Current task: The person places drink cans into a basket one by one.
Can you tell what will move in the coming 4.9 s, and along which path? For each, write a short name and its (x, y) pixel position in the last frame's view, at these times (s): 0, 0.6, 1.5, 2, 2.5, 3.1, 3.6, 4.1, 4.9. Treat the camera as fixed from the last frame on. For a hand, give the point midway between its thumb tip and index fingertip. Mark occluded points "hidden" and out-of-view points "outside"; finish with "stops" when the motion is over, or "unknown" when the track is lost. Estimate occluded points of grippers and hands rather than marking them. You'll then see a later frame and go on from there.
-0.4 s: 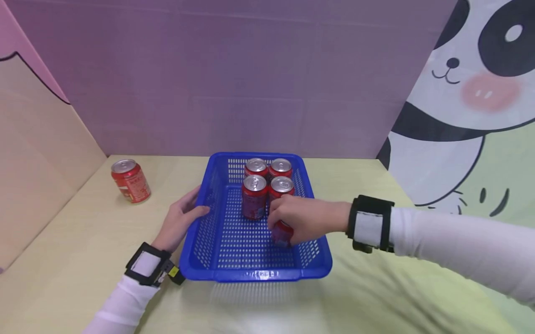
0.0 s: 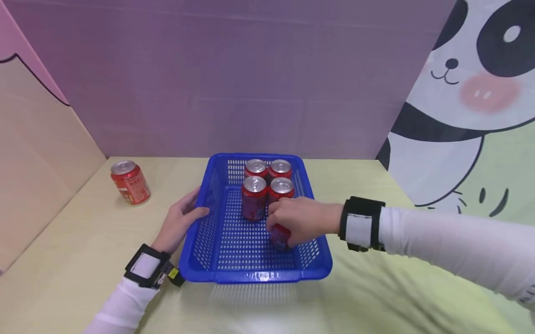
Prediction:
left hand: (208, 196) (208, 196) (208, 196) (207, 196) (207, 196) (203, 190) (138, 155) (140, 168) (148, 180)
right hand: (279, 240) (269, 221) (313, 181) (305, 186) stops

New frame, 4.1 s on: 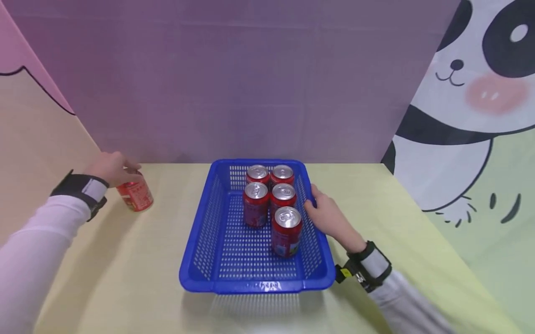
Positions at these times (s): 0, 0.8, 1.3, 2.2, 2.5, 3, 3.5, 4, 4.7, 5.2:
red drink can: (134, 190) (138, 191) (139, 191) (141, 194) (154, 172) (219, 187) (253, 215) (256, 222) (258, 227) (257, 230)
left hand: (143, 174) (151, 186) (152, 187) (152, 189) (163, 169) (229, 186) (265, 214) (266, 220) (270, 225) (271, 226)

